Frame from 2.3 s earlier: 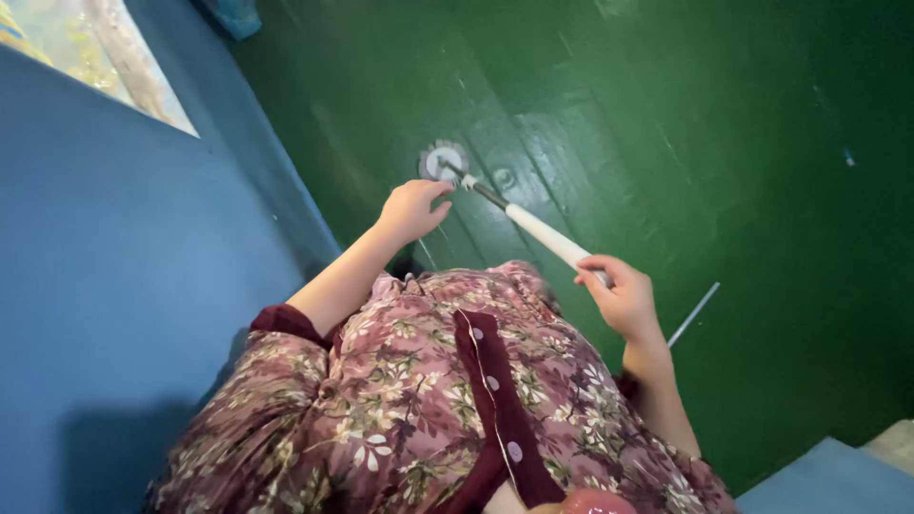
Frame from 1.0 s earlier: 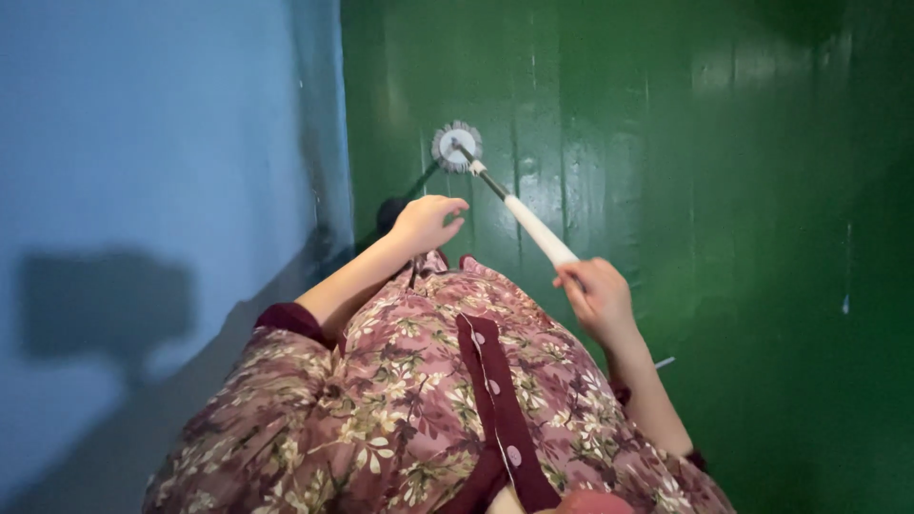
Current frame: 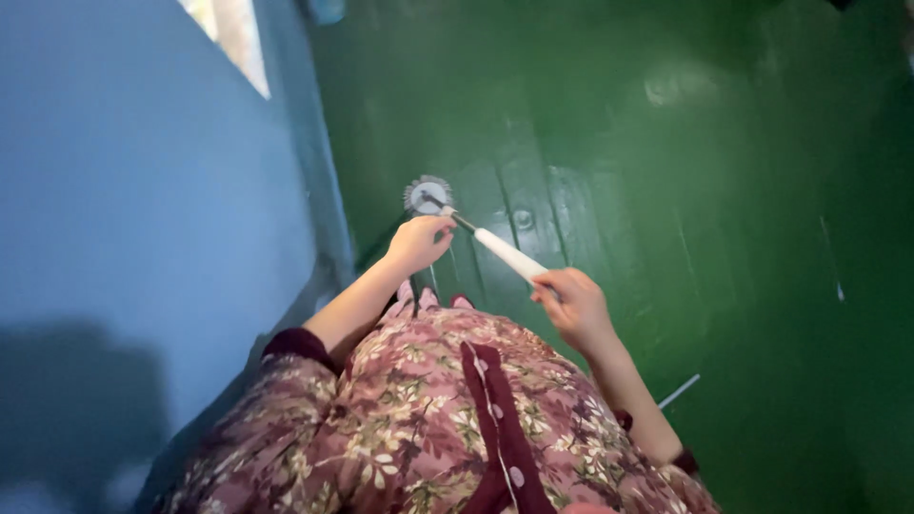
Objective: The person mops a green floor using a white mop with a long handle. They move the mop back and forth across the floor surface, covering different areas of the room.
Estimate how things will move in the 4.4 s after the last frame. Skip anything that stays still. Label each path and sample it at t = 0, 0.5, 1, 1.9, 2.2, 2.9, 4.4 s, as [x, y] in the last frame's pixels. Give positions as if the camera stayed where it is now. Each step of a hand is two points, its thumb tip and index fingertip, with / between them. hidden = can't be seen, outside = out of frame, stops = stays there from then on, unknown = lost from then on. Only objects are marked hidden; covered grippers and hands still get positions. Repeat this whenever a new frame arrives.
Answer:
white long-handled spin mop: [471, 228] [460, 204] [607, 287] [575, 189] [578, 226] [570, 194] [584, 223]
left hand: [449, 238]/[453, 227] [490, 279]/[497, 237] [563, 324]/[588, 295] [517, 261]/[524, 245] [499, 252]/[505, 238] [507, 228]/[515, 216] [496, 231]/[504, 220]
right hand: [537, 288]/[533, 285] [508, 285]/[503, 281] [666, 348]/[660, 335] [607, 265]/[603, 261] [607, 306]/[603, 302] [589, 253]/[585, 246] [664, 306]/[665, 296]

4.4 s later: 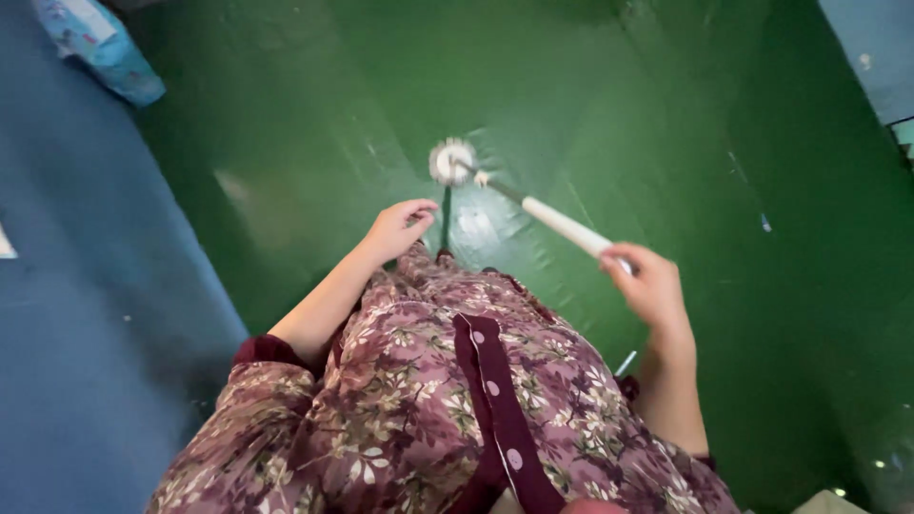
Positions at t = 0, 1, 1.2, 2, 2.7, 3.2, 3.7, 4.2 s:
white long-handled spin mop: [516, 197] [499, 168] [511, 200] [446, 210] [436, 137] [503, 179] [528, 177] [558, 149]
left hand: [430, 221]/[437, 208] [442, 205]/[449, 191] [452, 212]/[462, 197] [498, 274]/[532, 242] [452, 228]/[435, 177] [410, 221]/[411, 199] [439, 204]/[438, 169] [446, 216]/[439, 188]
right hand: [606, 265]/[605, 255] [577, 229]/[575, 221] [592, 275]/[585, 264] [522, 298]/[517, 287] [476, 220]/[476, 206] [604, 270]/[605, 261] [598, 264]/[595, 254] [653, 226]/[650, 215]

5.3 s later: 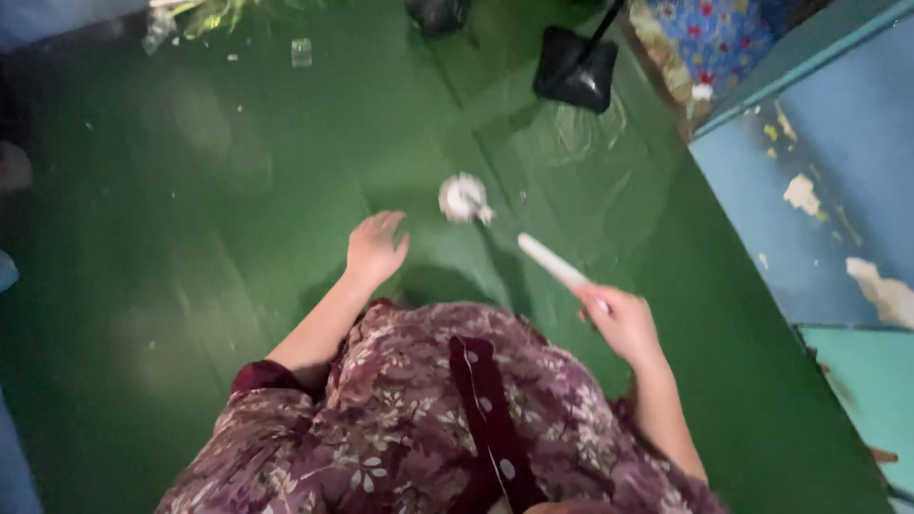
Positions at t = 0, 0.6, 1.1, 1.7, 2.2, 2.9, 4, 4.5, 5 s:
white long-handled spin mop: [514, 234] [444, 151] [460, 97] [471, 137] [424, 202] [435, 77] [429, 232] [402, 190] [392, 177]
left hand: [404, 238]/[403, 217] [397, 192]/[388, 172] [383, 221]/[365, 207] [351, 226]/[343, 210] [332, 239]/[324, 221] [351, 237]/[335, 225] [331, 237]/[321, 197] [332, 249]/[320, 213] [339, 255]/[329, 218]
right hand: [587, 302]/[579, 293] [503, 191]/[487, 187] [494, 151]/[483, 151] [502, 194]/[490, 200] [502, 265]/[491, 279] [451, 128]/[440, 128] [500, 307]/[485, 308] [444, 269]/[432, 262] [454, 245]/[443, 241]

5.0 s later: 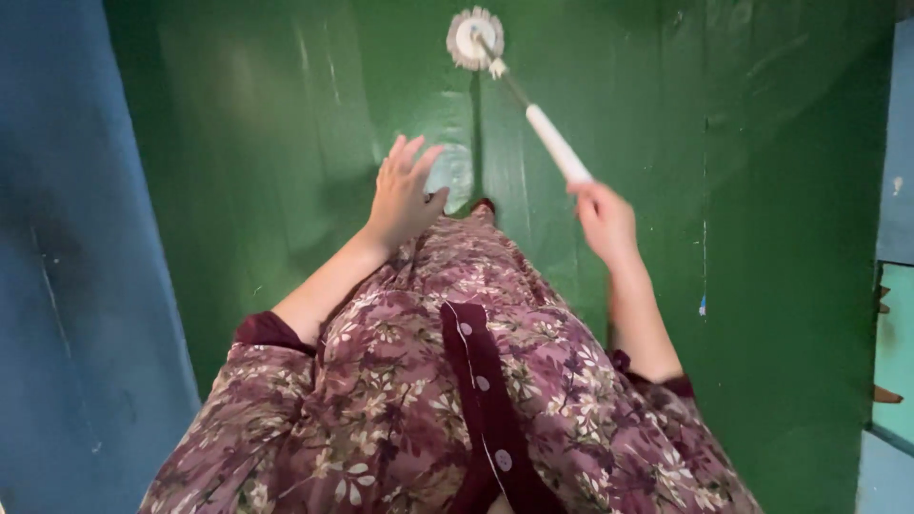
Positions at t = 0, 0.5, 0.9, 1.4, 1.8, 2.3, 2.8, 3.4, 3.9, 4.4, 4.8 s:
white long-handled spin mop: [523, 100] [526, 133] [590, 174] [572, 62] outside [546, 130] [541, 241] [553, 23] [529, 48] [524, 233] [482, 170]
left hand: [445, 193]/[442, 149] [443, 200]/[440, 156] [443, 205]/[436, 169] [456, 191]/[448, 154] [460, 195]/[444, 163] [425, 232]/[417, 202] [435, 236]/[437, 209] [436, 232]/[424, 205] [429, 248]/[415, 220] [418, 235]/[421, 201] [417, 235]/[416, 208]
right hand: [583, 202]/[569, 194] [579, 230]/[581, 208] [691, 258]/[681, 252] [615, 144]/[623, 136] [598, 63]/[604, 61] [595, 229]/[601, 214] [648, 341]/[647, 328] [577, 99]/[578, 86] [541, 140]/[539, 144] [624, 360]/[615, 352] [559, 268]/[554, 260]

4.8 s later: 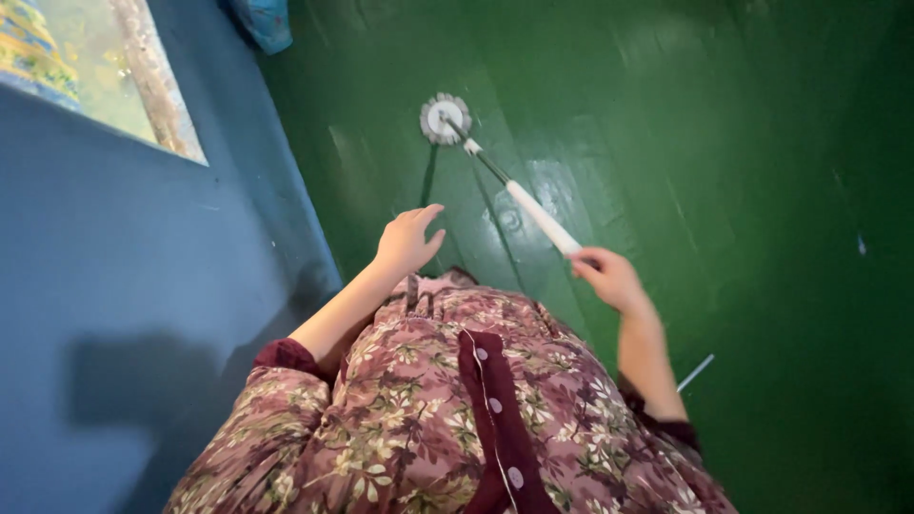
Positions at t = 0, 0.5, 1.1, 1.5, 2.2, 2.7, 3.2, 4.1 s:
white long-handled spin mop: [501, 176] [491, 196] [480, 125] [485, 179] [433, 104] [443, 171] [453, 122] [510, 171]
left hand: [440, 234]/[440, 210] [454, 225]/[453, 202] [450, 224]/[445, 201] [424, 220]/[417, 196] [414, 188]/[412, 163] [420, 168]/[415, 139] [436, 166]/[432, 137] [443, 179]/[442, 151]
right hand: [576, 266]/[572, 258] [552, 296]/[545, 273] [511, 210]/[502, 207] [561, 242]/[548, 244] [462, 182]/[454, 178] [494, 240]/[485, 244] [516, 190]/[510, 184] [655, 205]/[642, 198]

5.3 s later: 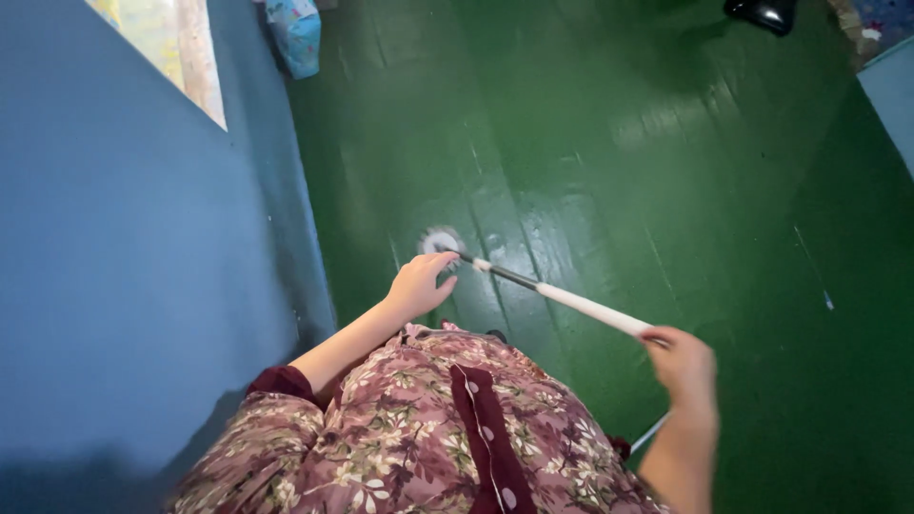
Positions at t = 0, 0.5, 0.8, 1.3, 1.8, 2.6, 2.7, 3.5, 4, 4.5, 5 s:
white long-handled spin mop: [528, 284] [520, 247] [609, 289] [540, 217] [534, 201] [537, 189] [544, 188] [532, 196] [599, 277] [567, 178] [645, 260]
left hand: [453, 281]/[456, 258] [462, 272]/[464, 250] [474, 293]/[477, 272] [499, 293]/[504, 268] [489, 273]/[493, 240] [525, 279]/[529, 245] [530, 280]/[533, 247] [553, 291]/[546, 244] [548, 276]/[553, 232] [523, 278]/[533, 234] [565, 235]/[568, 188]
right hand: [650, 347]/[643, 340] [623, 298]/[621, 288] [729, 365]/[737, 352] [589, 280]/[589, 268] [595, 264]/[594, 257] [587, 260]/[586, 254] [609, 250]/[602, 245] [594, 267]/[582, 249] [671, 387]/[658, 361] [594, 270]/[583, 259] [746, 358]/[728, 335]

